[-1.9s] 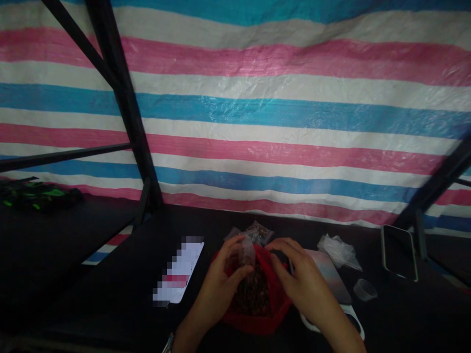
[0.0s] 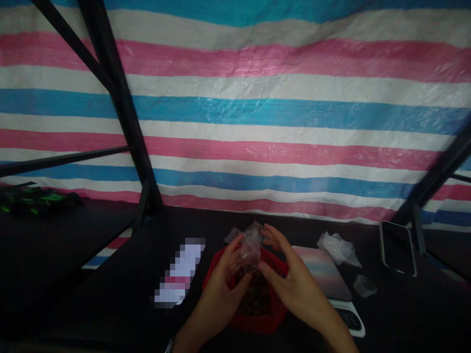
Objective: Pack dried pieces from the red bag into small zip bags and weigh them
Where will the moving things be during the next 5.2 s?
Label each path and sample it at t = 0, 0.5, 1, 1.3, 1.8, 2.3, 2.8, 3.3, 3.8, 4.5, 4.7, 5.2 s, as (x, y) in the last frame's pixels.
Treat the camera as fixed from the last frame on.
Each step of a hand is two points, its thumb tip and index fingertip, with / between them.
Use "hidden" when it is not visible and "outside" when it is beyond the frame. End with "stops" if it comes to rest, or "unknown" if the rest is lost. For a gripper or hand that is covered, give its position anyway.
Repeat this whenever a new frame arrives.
small clear zip bag: (251, 251) (246, 269) (251, 257) (281, 242) (329, 245) hidden hidden hidden hidden hidden hidden hidden
small zip bag of dried pieces: (249, 236) (249, 236) (249, 236) (249, 236) (249, 236) (249, 236) (248, 231) (243, 245) (248, 245) (241, 238) (236, 244) (242, 257)
left hand: (252, 271)/(243, 236) (249, 270)/(249, 243) (246, 266)/(249, 250) (242, 255)/(247, 253) (230, 251)/(236, 252) (226, 253)/(232, 251) (219, 256)/(228, 256) (250, 246)/(251, 253) (251, 249)/(256, 256) (234, 231)/(250, 250) (229, 230)/(240, 234) (248, 254)/(246, 236)
right hand: (260, 260)/(263, 226) (253, 263)/(250, 258) (267, 245)/(264, 253) (305, 230)/(300, 236) (334, 235)/(329, 235) (309, 230)/(307, 235) (256, 226)/(252, 230) (242, 254)/(246, 260) (251, 257)/(246, 256) (255, 247)/(249, 250) (251, 258)/(245, 262) (268, 266)/(262, 261)

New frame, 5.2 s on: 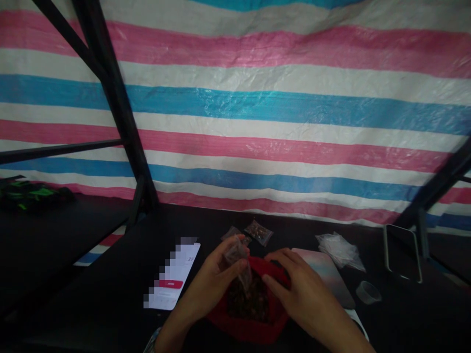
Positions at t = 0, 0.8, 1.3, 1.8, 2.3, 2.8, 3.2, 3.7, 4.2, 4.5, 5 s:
small zip bag of dried pieces: (240, 263) (253, 263) (254, 266) (258, 268) (252, 261) (252, 266) (249, 265) (333, 244) hidden hidden hidden
small zip bag of dried pieces: (258, 232) (258, 232) (258, 232) (258, 232) (258, 232) (258, 232) (258, 232) (258, 232) (258, 232) (258, 232) (269, 224)
left hand: (246, 258)/(244, 237) (254, 266)/(255, 239) (256, 271)/(258, 242) (248, 274)/(258, 254) (241, 270)/(245, 253) (246, 277)/(251, 261) (245, 270)/(249, 262) (215, 247)/(214, 240) (216, 248)/(219, 241) (217, 250)/(223, 245) (223, 250)/(232, 249)
right hand: (267, 271)/(261, 265) (287, 247)/(280, 240) (267, 262)/(259, 265) (273, 252)/(265, 251) (259, 263)/(259, 240) (260, 271)/(255, 274) (259, 268)/(253, 270) (340, 241)/(345, 227) unknown

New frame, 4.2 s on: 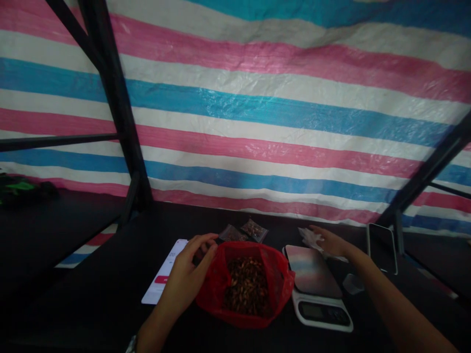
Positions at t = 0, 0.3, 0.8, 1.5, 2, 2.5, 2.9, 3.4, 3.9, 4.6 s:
small zip bag of dried pieces: (254, 230) (254, 230) (267, 222) (248, 246) (256, 262) (255, 261) (259, 261) (250, 259) (242, 252) (252, 262)
left hand: (216, 244)/(218, 238) (217, 246)/(222, 242) (223, 245)/(232, 244) (253, 259)/(248, 269) (262, 277)/(257, 275) (263, 268)/(255, 278) (257, 255)/(256, 266) (244, 236)/(250, 247) (253, 259)/(243, 228) (257, 278)/(252, 232)

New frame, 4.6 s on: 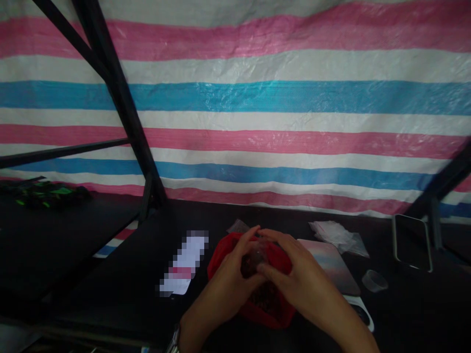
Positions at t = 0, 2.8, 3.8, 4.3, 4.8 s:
small zip bag of dried pieces: (238, 227) (249, 214) (272, 222) (271, 252) (262, 244)
red plastic bag of dried pieces: (257, 285) (257, 285) (250, 265) (252, 260) (249, 248)
left hand: (263, 272)/(257, 226) (209, 250)/(215, 229) (217, 253)/(223, 254) (225, 266)/(229, 239) (225, 264)/(242, 239)
right hand: (263, 262)/(255, 232) (250, 214)/(256, 221) (275, 224)/(279, 225) (280, 252)/(272, 244) (271, 240)/(265, 233)

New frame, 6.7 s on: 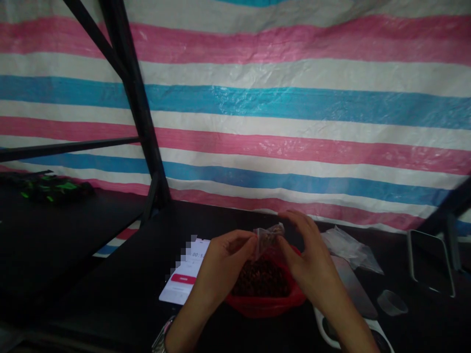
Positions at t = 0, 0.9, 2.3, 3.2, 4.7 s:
small zip bag of dried pieces: (267, 239) (257, 243) (259, 246) (266, 248) (256, 246)
left hand: (262, 236)/(261, 244) (256, 248)/(255, 258) (264, 252)/(267, 227) (256, 252)/(259, 231) (247, 228)/(246, 229)
right hand: (282, 234)/(278, 218) (265, 244)/(262, 251) (273, 254)/(265, 239) (273, 257)/(264, 253) (272, 259)/(261, 249)

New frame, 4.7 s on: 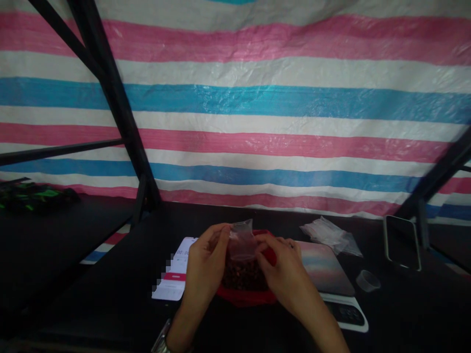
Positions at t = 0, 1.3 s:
small zip bag of dried pieces: (242, 241) (327, 231)
left hand: (232, 224)/(233, 226) (205, 219)/(207, 219)
right hand: (259, 252)/(248, 244) (335, 222)/(327, 220)

